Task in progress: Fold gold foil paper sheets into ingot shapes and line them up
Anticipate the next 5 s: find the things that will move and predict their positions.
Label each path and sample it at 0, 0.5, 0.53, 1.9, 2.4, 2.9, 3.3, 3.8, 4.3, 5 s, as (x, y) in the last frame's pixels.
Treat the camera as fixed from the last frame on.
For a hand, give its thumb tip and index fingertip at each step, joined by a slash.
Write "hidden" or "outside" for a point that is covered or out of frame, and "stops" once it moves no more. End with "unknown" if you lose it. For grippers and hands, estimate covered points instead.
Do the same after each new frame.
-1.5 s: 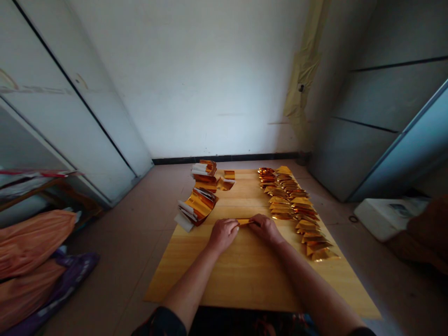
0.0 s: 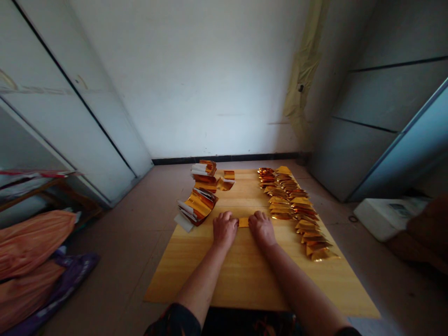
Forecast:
right hand: (251, 220)/(250, 223) (242, 217)/(241, 217) (242, 217)/(241, 217) (244, 224)/(249, 220) (258, 222)/(254, 221) (254, 222)/(252, 213) (257, 222)/(252, 221) (255, 224)/(254, 227) (253, 220)/(256, 222) (254, 217)/(255, 220)

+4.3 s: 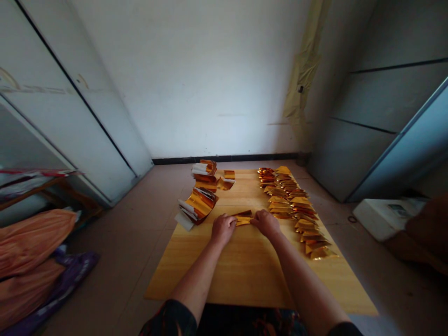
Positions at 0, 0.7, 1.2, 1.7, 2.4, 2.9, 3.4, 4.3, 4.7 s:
left hand: (234, 221)/(237, 220) (233, 223)/(237, 222) (232, 222)/(236, 220) (237, 225)/(238, 227) (235, 230)/(238, 229) (234, 230)/(239, 229) (235, 230)/(240, 228) (235, 225)/(239, 217) (234, 224)/(239, 219)
right hand: (252, 219)/(255, 221) (254, 216)/(255, 219) (252, 216)/(255, 215) (248, 216)/(247, 217) (247, 223)/(248, 219) (257, 216)/(255, 217) (241, 220)/(252, 211) (253, 221)/(253, 218) (252, 220)/(253, 218)

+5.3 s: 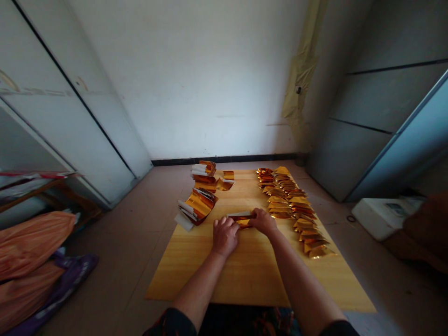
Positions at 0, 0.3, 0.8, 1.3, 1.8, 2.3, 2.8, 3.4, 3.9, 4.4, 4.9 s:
left hand: (236, 229)/(239, 229) (237, 230)/(239, 230) (236, 227)/(238, 229) (229, 225)/(230, 212) (228, 227)/(235, 221) (230, 232)/(235, 229) (234, 231)/(235, 232) (233, 231)/(238, 228) (233, 232)/(240, 227) (235, 231)/(239, 227) (233, 231)/(237, 229)
right hand: (251, 222)/(252, 218) (253, 223)/(252, 219) (252, 220)/(251, 220) (254, 222)/(251, 221) (255, 221)/(251, 222) (254, 225)/(251, 228) (254, 225)/(250, 227) (245, 221)/(251, 219) (252, 220)/(251, 207) (245, 216)/(243, 216) (244, 224)/(242, 224)

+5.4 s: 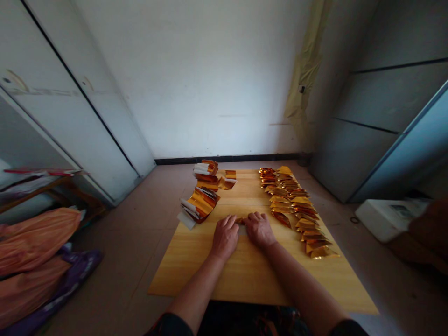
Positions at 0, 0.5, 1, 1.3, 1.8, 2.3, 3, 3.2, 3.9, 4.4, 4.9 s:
left hand: (235, 229)/(238, 229) (236, 232)/(244, 226) (244, 236)/(243, 228) (240, 232)/(243, 228) (241, 238)/(244, 230) (240, 240)/(244, 231) (242, 241)/(245, 235) (243, 240)/(244, 235) (240, 225)/(242, 228) (239, 233)/(246, 231) (244, 232)/(243, 234)
right hand: (246, 225)/(244, 224) (253, 234)/(248, 229) (250, 233)/(247, 231) (252, 234)/(248, 231) (250, 227)/(250, 229) (250, 226)/(251, 227) (252, 226)/(251, 227) (253, 225)/(250, 226) (251, 230)/(247, 233) stops

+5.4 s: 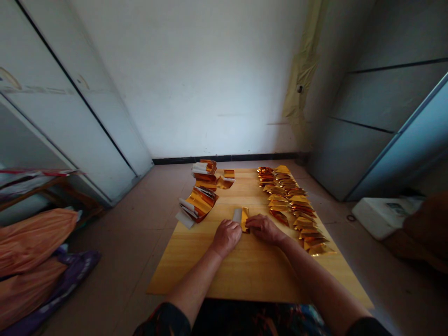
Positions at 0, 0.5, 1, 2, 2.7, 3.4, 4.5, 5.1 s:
left hand: (241, 229)/(239, 234) (242, 232)/(242, 233) (241, 228)/(240, 232) (239, 234)/(242, 235) (238, 235)/(242, 235) (235, 237)/(242, 234) (239, 237)/(244, 233) (234, 227)/(234, 228)
right hand: (253, 229)/(245, 229) (248, 228)/(245, 230) (252, 228)/(246, 229) (247, 226)/(246, 228) (249, 227)/(247, 228) (244, 221)/(246, 222) (248, 223)/(245, 222) (247, 226)/(244, 229)

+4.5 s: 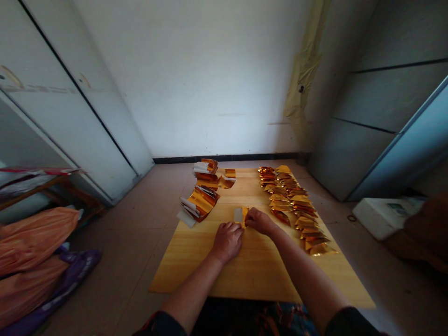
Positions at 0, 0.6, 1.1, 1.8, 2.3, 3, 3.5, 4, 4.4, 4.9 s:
left hand: (240, 236)/(246, 233) (235, 226)/(235, 228) (234, 223)/(234, 225) (236, 228)/(236, 229) (236, 225)/(234, 230) (236, 226)/(235, 231) (236, 227)/(236, 231) (238, 227)/(237, 229) stops
right hand: (249, 223)/(246, 222) (248, 226)/(245, 229) (247, 232)/(246, 232) (247, 230)/(249, 234) (246, 230)/(248, 231) (246, 226)/(247, 229) (248, 227)/(249, 230) (251, 227)/(250, 230) (249, 221)/(249, 223) (247, 222)/(249, 222)

